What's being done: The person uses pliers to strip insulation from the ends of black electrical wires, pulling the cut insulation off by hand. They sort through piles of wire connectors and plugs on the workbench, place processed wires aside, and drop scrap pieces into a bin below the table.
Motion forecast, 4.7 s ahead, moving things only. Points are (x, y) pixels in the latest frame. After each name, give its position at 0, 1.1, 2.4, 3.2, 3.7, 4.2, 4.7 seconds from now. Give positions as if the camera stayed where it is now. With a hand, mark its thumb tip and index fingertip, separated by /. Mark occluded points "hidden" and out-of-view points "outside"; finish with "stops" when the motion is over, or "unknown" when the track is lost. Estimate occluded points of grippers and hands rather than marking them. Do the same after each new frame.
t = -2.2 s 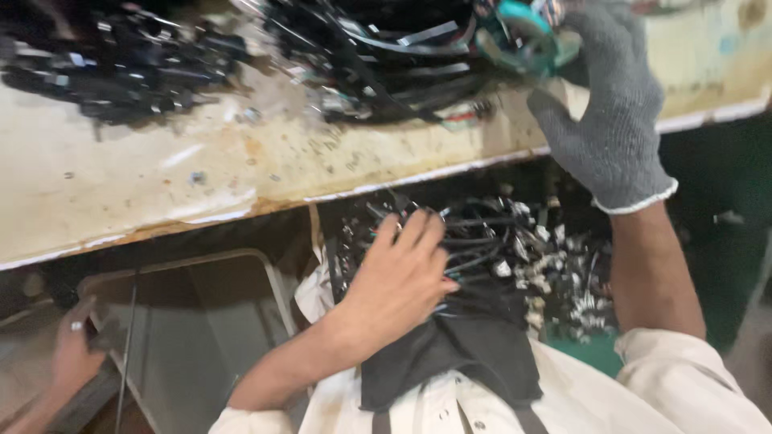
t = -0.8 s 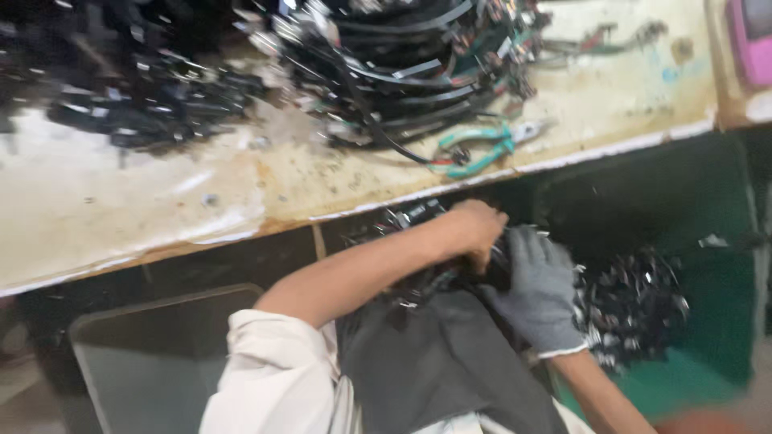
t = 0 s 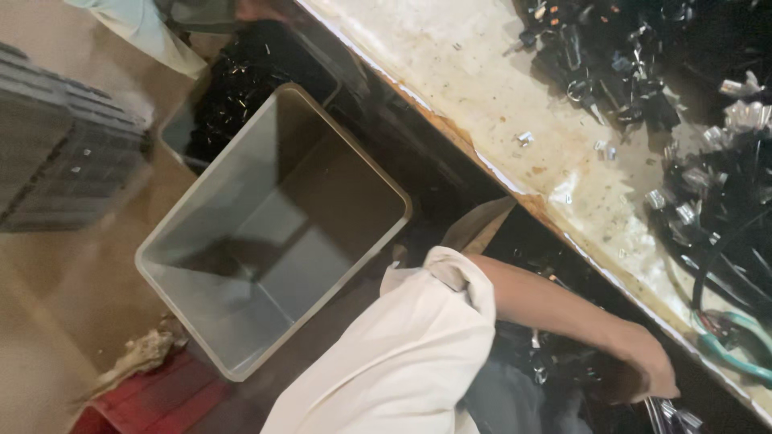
teal-handled pliers: (742, 350) (742, 350) (742, 350) (742, 350) (742, 350) (756, 346) (758, 339)
bundle of wired ignition switches: (585, 368) (277, 250) hidden hidden (381, 236) stops
left hand: (598, 418)/(682, 423) (306, 261)/(290, 207) outside outside (687, 133)/(693, 120) (661, 236)/(652, 232) (591, 207)/(574, 206)
right hand: (539, 344)/(580, 317) (336, 267)/(329, 257) (569, 227)/(587, 201) (738, 300)/outside outside outside outside

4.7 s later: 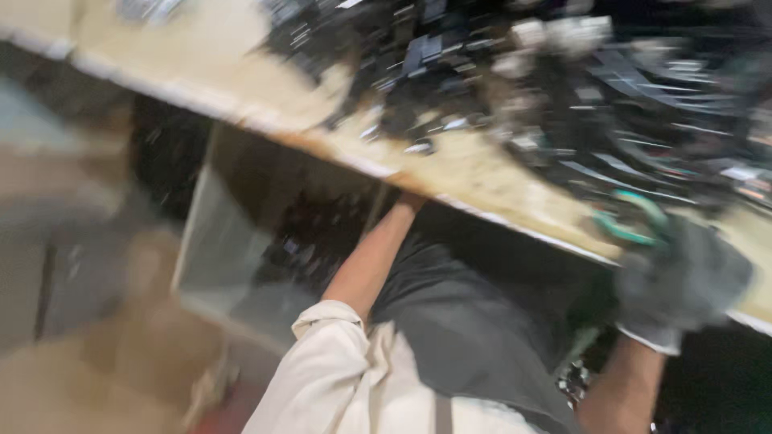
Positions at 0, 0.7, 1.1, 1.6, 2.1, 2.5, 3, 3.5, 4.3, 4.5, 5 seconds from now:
teal-handled pliers: (637, 219) (642, 240) (672, 252) (624, 256) (691, 237) (581, 291) (682, 271) (659, 281) (586, 273) (641, 330) (749, 361)
black ignition switch: hidden (398, 132) (418, 111) (431, 140) (505, 238) (514, 269) (527, 297) hidden hidden hidden hidden
black ignition switch: hidden hidden hidden hidden hidden hidden hidden hidden (529, 256) (527, 262) (518, 282)
black cable with connector: (658, 172) (658, 172) (658, 172) (637, 186) (616, 181) (567, 206) (554, 244) hidden hidden hidden hidden
black cable with connector: hidden hidden hidden hidden hidden hidden hidden (644, 221) (616, 220) (609, 224) (570, 227)
left hand: (465, 153)/(453, 157) (419, 181)/(408, 156) (439, 156)/(438, 129) (443, 156)/(433, 128) (504, 254)/(522, 221) (530, 290)/(536, 264) (516, 309)/(543, 262) (412, 130)/(422, 102) (530, 273)/(542, 253) (531, 279)/(546, 262) (530, 296)/(539, 272)
right hand: (644, 241)/(673, 219) (652, 254)/(683, 237) (668, 255)/(704, 233) (620, 245)/(642, 231) (614, 241)/(629, 250) (570, 278)/(574, 276) (648, 265)/(653, 267) (664, 273)/(687, 258) (588, 273)/(606, 252) (594, 293)/(606, 277) (648, 323)/(649, 325)

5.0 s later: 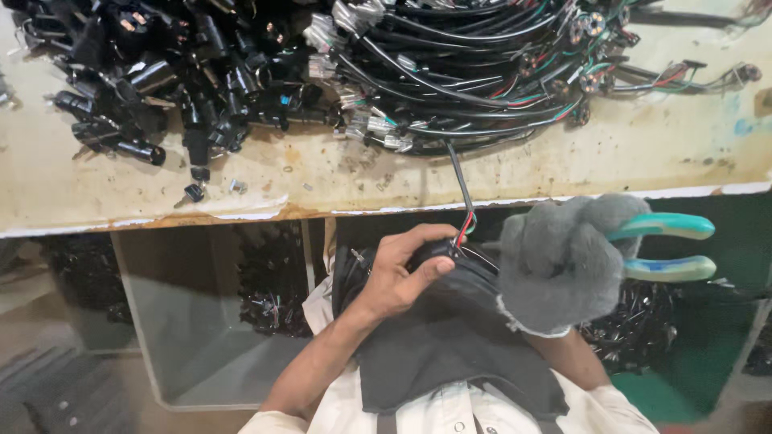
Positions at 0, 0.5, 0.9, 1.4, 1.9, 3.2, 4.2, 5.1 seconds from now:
teal-handled pliers: (639, 246) (515, 141) (518, 153) (627, 160) (558, 181) (541, 225) (558, 179) (531, 158)
black ignition switch: (437, 253) (456, 292) hidden hidden hidden hidden hidden hidden
black ignition switch: (139, 151) (139, 151) (139, 151) (139, 151) (137, 168) (422, 254) hidden hidden
black ignition switch: hidden hidden hidden hidden hidden hidden (356, 204) (445, 232)
black cable with connector: (460, 181) (453, 197) hidden hidden hidden hidden hidden hidden
black cable with connector: hidden hidden hidden hidden hidden hidden (486, 146) (455, 151)
left hand: (451, 263)/(453, 235) (445, 296)/(477, 248) (317, 224)/(311, 205) (118, 181)/(90, 156) (169, 181)/(127, 167) (443, 269)/(441, 239) (379, 202)/(366, 181) (454, 242)/(464, 221)
right hand: (539, 253)/(544, 253) (478, 136)/(490, 129) (510, 142)/(508, 123) (616, 139)/(623, 135) (544, 165)/(548, 147) (475, 225)/(490, 194) (553, 176)/(575, 158) (540, 159)/(550, 139)

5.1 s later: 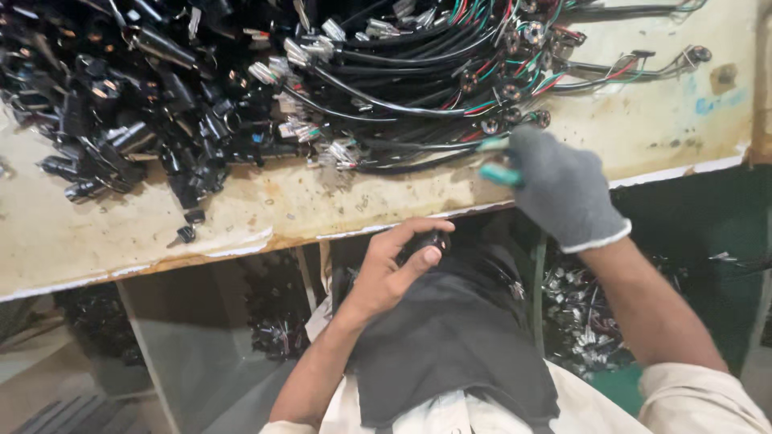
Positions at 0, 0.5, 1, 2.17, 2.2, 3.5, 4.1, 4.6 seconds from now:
teal-handled pliers: (502, 160) (501, 256) (541, 185) (527, 257) (532, 275) (429, 301) (448, 296) (562, 231)
black ignition switch: (426, 244) (416, 253) (436, 272) hidden hidden hidden hidden hidden
black ignition switch: hidden hidden hidden (406, 256) (411, 257) (393, 278) (403, 275) (404, 283)
black cable with connector: (428, 163) (356, 201) (379, 202) hidden hidden hidden hidden hidden
black cable with connector: hidden hidden hidden (420, 194) (420, 192) (376, 202) stops
left hand: (435, 252)/(444, 230) (439, 261)/(438, 239) (441, 285)/(437, 224) (424, 274)/(428, 236) (425, 273)/(430, 237) (417, 280)/(415, 251) (421, 281)/(428, 260) (426, 297)/(424, 270)
right hand: (511, 161)/(516, 140) (474, 239)/(478, 242) (509, 181)/(507, 163) (472, 242)/(482, 230) (462, 258)/(467, 246) (420, 291)/(414, 250) (426, 278)/(431, 265) (509, 253)/(514, 245)

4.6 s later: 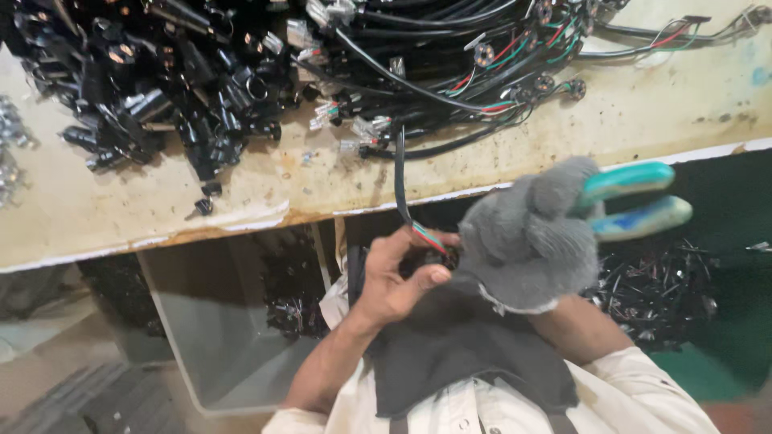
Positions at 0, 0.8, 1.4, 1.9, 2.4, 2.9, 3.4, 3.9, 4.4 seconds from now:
teal-handled pliers: (603, 205) (603, 99) (546, 199) (529, 185) (538, 140) (532, 149) (588, 217) (618, 215) (654, 179)
black ignition switch: hidden hidden hidden hidden hidden (285, 134) (422, 232) (437, 243) (456, 255)
black cable with connector: hidden (434, 72) (452, 96) (463, 87) (463, 81) (465, 82) (454, 124) (417, 140) (428, 150)
left hand: (447, 276)/(445, 248) (316, 181)/(314, 162) (281, 128)/(263, 92) (282, 135)/(277, 115) (266, 106)/(265, 89) (314, 131)/(289, 110) (436, 248)/(444, 216) (454, 255)/(450, 222) (472, 268)/(465, 237)
right hand: (543, 228)/(547, 221) (566, 99)/(570, 79) (523, 162)/(533, 136) (513, 183)/(526, 155) (529, 142)/(537, 119) (524, 149)/(538, 130) (516, 199)/(529, 204) (514, 251)/(517, 234) (582, 202)/(573, 209)

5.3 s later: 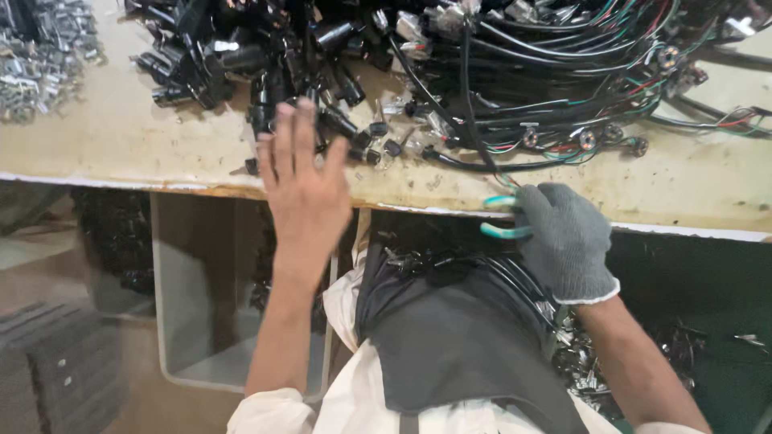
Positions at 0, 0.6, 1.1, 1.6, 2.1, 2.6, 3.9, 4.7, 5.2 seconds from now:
teal-handled pliers: (509, 217) (591, 225) (641, 272) (556, 170) (501, 222) (641, 166) (679, 282) (735, 152) (765, 121)
black ignition switch: hidden hidden hidden hidden hidden (351, 219) (471, 279) hidden hidden
black cable with connector: (470, 121) (471, 154) (435, 172) hidden hidden hidden hidden hidden hidden
black cable with connector: hidden hidden hidden hidden (453, 144) (480, 148) (459, 181) hidden hidden
black cable with connector: hidden hidden hidden hidden (705, 119) (705, 119) (705, 119) (704, 118) (706, 98)
left hand: (339, 167)/(344, 143) (464, 265)/(473, 240) (476, 272)/(481, 242) (454, 292)/(487, 245) (323, 122)/(327, 99) (361, 238)/(364, 193) (484, 294)/(486, 255) (417, 198)/(416, 151) (570, 165)/(588, 82)
right hand: (516, 220)/(519, 202) (525, 223)/(534, 210) (544, 275)/(547, 271) (539, 166)/(549, 138) (510, 222)/(511, 209) (542, 202)/(552, 180) (579, 267)/(593, 245) (725, 147)/(758, 116) outside

